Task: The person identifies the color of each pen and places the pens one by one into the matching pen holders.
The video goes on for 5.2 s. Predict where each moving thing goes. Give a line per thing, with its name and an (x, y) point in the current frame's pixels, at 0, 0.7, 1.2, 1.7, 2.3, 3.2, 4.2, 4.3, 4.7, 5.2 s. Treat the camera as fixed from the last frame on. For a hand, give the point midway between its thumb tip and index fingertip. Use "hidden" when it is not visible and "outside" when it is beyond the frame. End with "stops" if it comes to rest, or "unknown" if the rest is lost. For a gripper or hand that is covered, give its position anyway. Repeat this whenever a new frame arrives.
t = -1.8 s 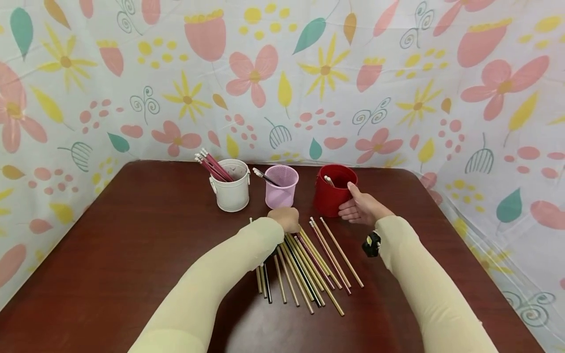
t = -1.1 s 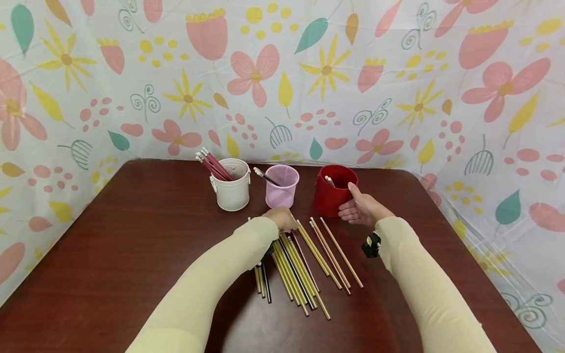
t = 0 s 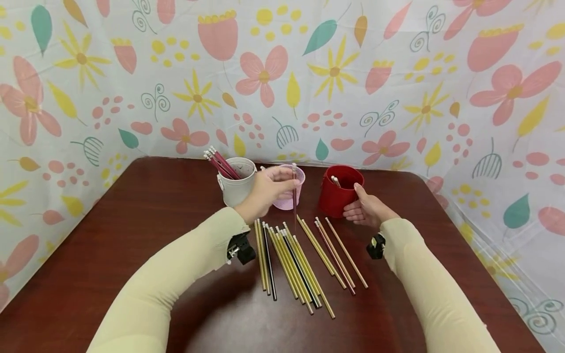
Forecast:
red pencil: (295, 194) (217, 144) (220, 158) (222, 166) (222, 169) hidden hidden hidden hidden hidden
gold pencil: (260, 255) (260, 255) (260, 255) (260, 255) (260, 255) (260, 255) (271, 221) (272, 218) (274, 209) (282, 181)
left hand: (306, 180) (221, 127) (224, 144) (226, 161) (227, 171) (267, 225) unknown

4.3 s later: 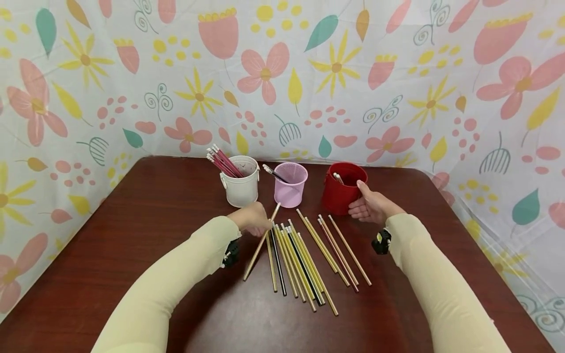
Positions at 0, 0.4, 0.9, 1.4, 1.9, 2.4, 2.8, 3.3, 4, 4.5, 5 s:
gold pencil: (271, 218) (274, 205) (282, 177) (314, 164) (324, 162) (328, 167) (328, 172) (334, 177) stops
gold pencil: (270, 258) (270, 258) (270, 258) (270, 258) (270, 258) (270, 258) (270, 258) (270, 258) (270, 258) (273, 250) (264, 241)

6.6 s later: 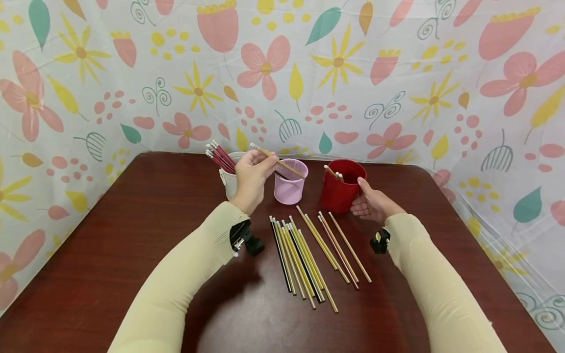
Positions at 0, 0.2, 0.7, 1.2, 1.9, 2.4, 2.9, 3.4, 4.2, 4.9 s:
gold pencil: (276, 160) (298, 151) (323, 163) (328, 166) stops
red pencil: (337, 252) (337, 252) (337, 252) (337, 252) (337, 252) (337, 252) (337, 252) (338, 257) (330, 229) (274, 189)
left hand: (284, 155) (301, 148) (329, 155) (334, 159) (336, 164) (330, 201) (331, 229) (333, 232) (339, 207) (282, 177)

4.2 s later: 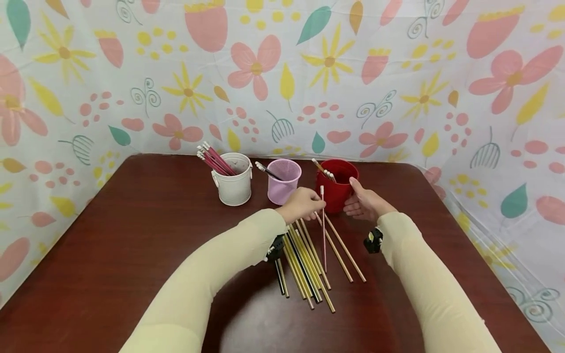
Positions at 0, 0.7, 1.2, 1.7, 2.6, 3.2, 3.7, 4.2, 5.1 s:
red pencil: (324, 228) (267, 190) (211, 155) (206, 139) (218, 165) hidden hidden hidden hidden
gold pencil: (344, 247) (344, 247) (344, 247) (344, 247) (344, 247) (344, 247) (344, 247) (344, 248) (339, 216)
left hand: (332, 206) (274, 178) (212, 139) (205, 126) (227, 166) (237, 183) stops
right hand: (357, 192) (356, 192) (356, 192) (356, 192) (356, 192) (357, 193) (350, 231) (349, 239) (342, 210)

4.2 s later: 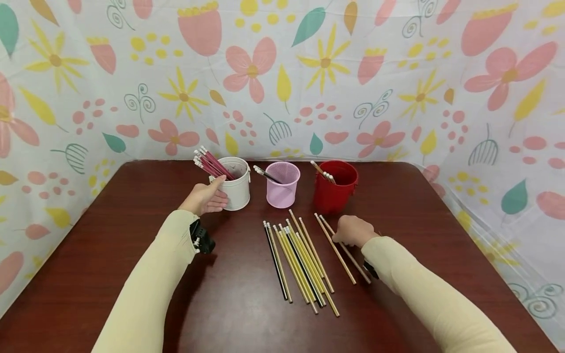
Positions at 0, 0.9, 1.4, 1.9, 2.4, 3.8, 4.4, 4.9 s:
gold pencil: (345, 249) (339, 217) (346, 188) (359, 151) (347, 161) (335, 179) stops
right hand: (350, 240) (342, 211) (352, 184) (366, 142) (355, 155) (354, 197) (339, 229) (335, 240)

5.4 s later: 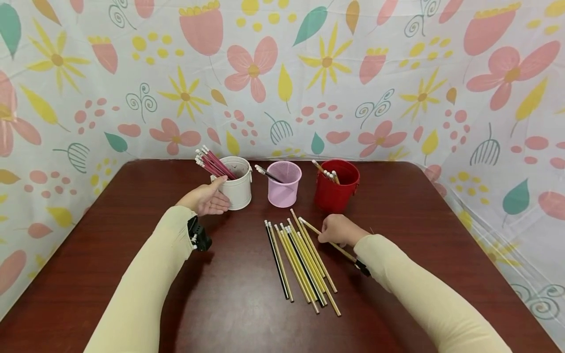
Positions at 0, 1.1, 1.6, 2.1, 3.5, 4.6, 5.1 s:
gold pencil: (329, 241) (347, 189) (353, 149) (343, 151) (334, 179) hidden hidden
right hand: (334, 238) (350, 184) (357, 141) (351, 142) (346, 175) (326, 210) (320, 243)

